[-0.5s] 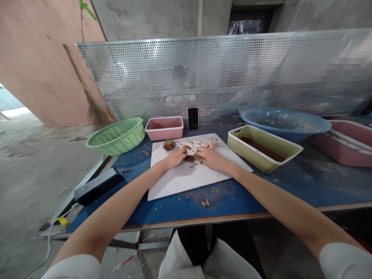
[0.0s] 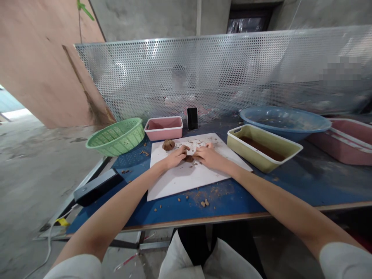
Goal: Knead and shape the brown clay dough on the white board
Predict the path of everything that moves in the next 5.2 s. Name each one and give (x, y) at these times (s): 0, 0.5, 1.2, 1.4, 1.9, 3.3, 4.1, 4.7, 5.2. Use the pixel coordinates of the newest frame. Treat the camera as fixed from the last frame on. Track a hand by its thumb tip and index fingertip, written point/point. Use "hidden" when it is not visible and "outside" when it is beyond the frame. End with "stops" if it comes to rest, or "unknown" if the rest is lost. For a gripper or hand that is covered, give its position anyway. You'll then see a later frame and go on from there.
left hand: (185, 155)/(190, 153) (181, 154)/(187, 153) (181, 155)/(187, 153) (182, 157)/(188, 154) (191, 161)/(190, 157) (190, 161)/(188, 155) (186, 153)/(186, 158) (185, 157)/(188, 151) (190, 150)/(193, 148)
right hand: (195, 156)/(194, 161) (192, 160)/(187, 160) (192, 163)/(186, 164) (193, 162)/(187, 161) (196, 159)/(194, 163) (191, 159)/(187, 152) (192, 159)/(195, 161) (191, 161)/(190, 155) (189, 157)/(189, 149)

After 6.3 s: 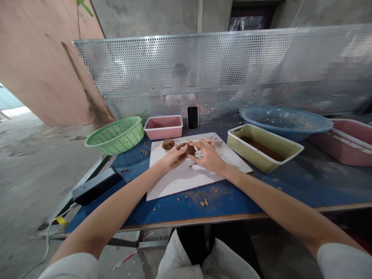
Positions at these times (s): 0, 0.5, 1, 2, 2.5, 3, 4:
right hand: (189, 155)/(189, 146) (190, 155)/(189, 146) (189, 155)/(189, 145) (190, 156)/(189, 145) (196, 147)/(196, 152) (191, 154)/(191, 145) (187, 158)/(189, 148)

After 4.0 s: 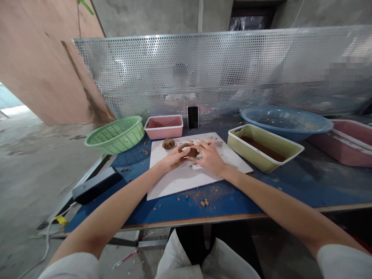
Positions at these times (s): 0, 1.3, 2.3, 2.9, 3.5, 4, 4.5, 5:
left hand: (191, 149)/(194, 145) (189, 147)/(191, 144) (191, 146)/(188, 142) (200, 157)/(195, 149) (199, 155)/(196, 149) (197, 154)/(194, 148) (197, 153)/(192, 148) (171, 141)/(167, 138)
right hand: (188, 157)/(189, 148) (192, 151)/(192, 145) (193, 150)/(192, 149) (194, 147)/(196, 154) (190, 152)/(190, 154) (191, 149)/(191, 152) (192, 149)/(192, 152) (194, 152)/(193, 156)

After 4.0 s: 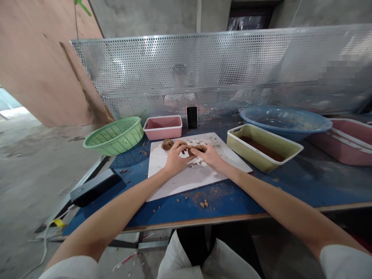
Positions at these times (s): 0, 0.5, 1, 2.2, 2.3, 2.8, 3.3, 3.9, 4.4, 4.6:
large brown clay lump: (167, 144) (167, 144) (164, 142) (186, 153) (186, 153) (186, 155) (186, 155) (170, 144) (164, 144) (164, 144)
left hand: (197, 154)/(193, 148) (196, 153)/(191, 149) (170, 142)/(166, 139) (193, 162)/(189, 148) (193, 163)/(189, 149) (194, 164)/(190, 150) (194, 161)/(193, 148) (177, 146)/(171, 138) (171, 146)/(162, 136) (176, 144)/(175, 138)
right hand: (190, 150)/(190, 153) (191, 150)/(192, 153) (194, 152)/(193, 156) (189, 157)/(192, 158) (189, 158)/(192, 159) (192, 155)/(194, 160) (190, 155)/(193, 158) (195, 148)/(196, 152) (192, 150)/(192, 145) (191, 152)/(192, 145)

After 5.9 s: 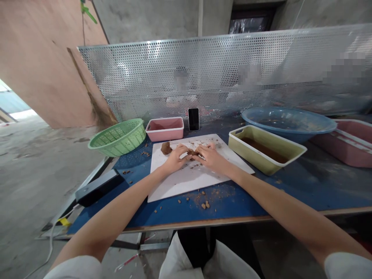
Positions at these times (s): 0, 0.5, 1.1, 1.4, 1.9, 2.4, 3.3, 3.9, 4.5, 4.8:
left hand: (193, 155)/(193, 155) (193, 155)/(193, 156) (192, 155)/(193, 155) (192, 154)/(193, 155) (192, 154)/(192, 155) (191, 153)/(191, 154) (183, 145)/(183, 149) (183, 145)/(182, 149) (180, 152)/(183, 147) (193, 158)/(189, 154)
right hand: (192, 156)/(195, 158) (192, 156)/(196, 158) (192, 156)/(194, 158) (193, 156)/(193, 158) (193, 156)/(194, 156) (194, 155)/(192, 155) (206, 137)/(207, 142) (209, 136)/(215, 146) (202, 143)/(202, 148) (199, 154)/(201, 161)

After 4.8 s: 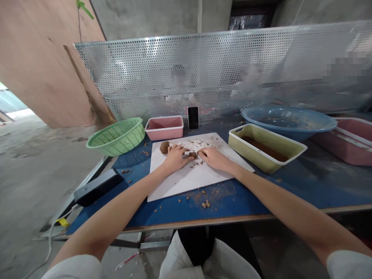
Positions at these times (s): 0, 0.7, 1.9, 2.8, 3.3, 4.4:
left hand: (193, 157)/(189, 153) (192, 158)/(192, 147) (193, 158)/(192, 148) (194, 158)/(194, 149) (194, 157)/(192, 150) (181, 150)/(185, 148)
right hand: (199, 153)/(202, 160) (196, 153)/(203, 159) (198, 152)/(204, 159) (200, 153)/(197, 148) (197, 152)/(205, 159) (199, 149)/(196, 147)

